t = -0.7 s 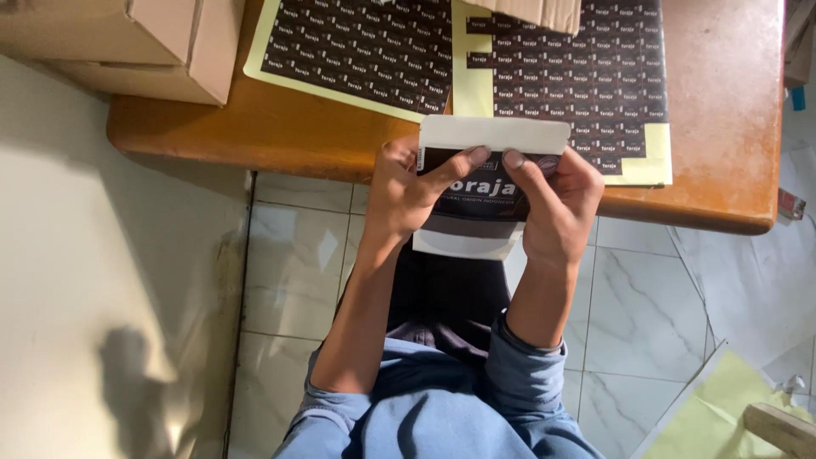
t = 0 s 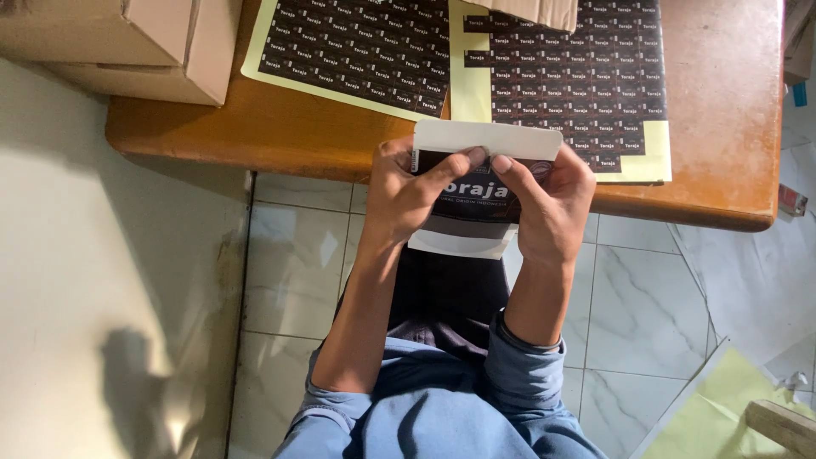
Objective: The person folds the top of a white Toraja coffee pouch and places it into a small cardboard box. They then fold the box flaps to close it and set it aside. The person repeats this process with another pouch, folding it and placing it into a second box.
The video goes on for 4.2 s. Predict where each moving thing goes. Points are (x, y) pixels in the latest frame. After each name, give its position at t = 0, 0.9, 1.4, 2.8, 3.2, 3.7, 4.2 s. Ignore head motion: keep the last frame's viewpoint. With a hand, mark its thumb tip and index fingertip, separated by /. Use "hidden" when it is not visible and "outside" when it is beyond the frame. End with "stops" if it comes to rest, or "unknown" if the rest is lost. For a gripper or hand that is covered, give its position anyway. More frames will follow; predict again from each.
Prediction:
left hand: (480, 160)/(481, 151) (477, 159)/(447, 98) (472, 159)/(450, 104) (455, 141)/(428, 111) (448, 143)/(422, 110) (439, 122)/(467, 105) (439, 131)/(433, 180)
right hand: (489, 158)/(507, 138) (507, 154)/(541, 122) (512, 153)/(554, 115) (536, 147)/(577, 110) (541, 145)/(586, 110) (551, 149)/(594, 115) (541, 147)/(577, 113)

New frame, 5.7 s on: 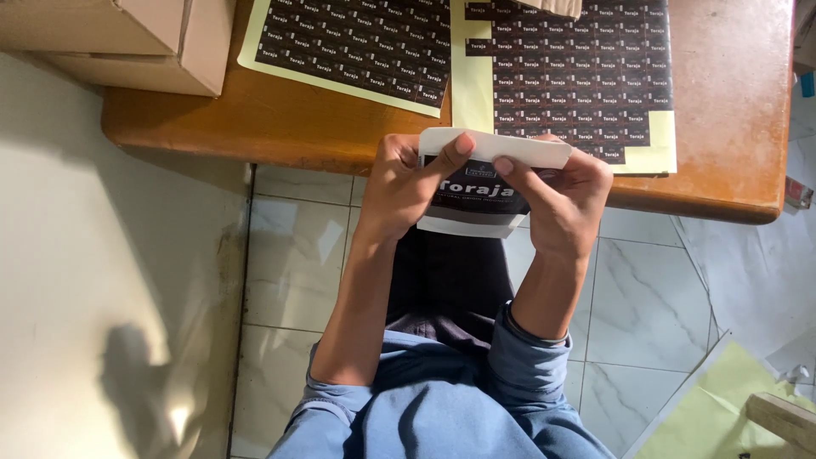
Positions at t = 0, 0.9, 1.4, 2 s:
black and white Toraja coffee carton: (482, 185) (486, 177) (483, 168) (493, 154)
left hand: (463, 153)/(469, 166) (497, 182)/(484, 112) (476, 155)/(468, 135) (437, 119)/(445, 141)
right hand: (491, 162)/(507, 158) (508, 151)/(520, 142) (489, 145)/(503, 161) (519, 137)/(521, 146)

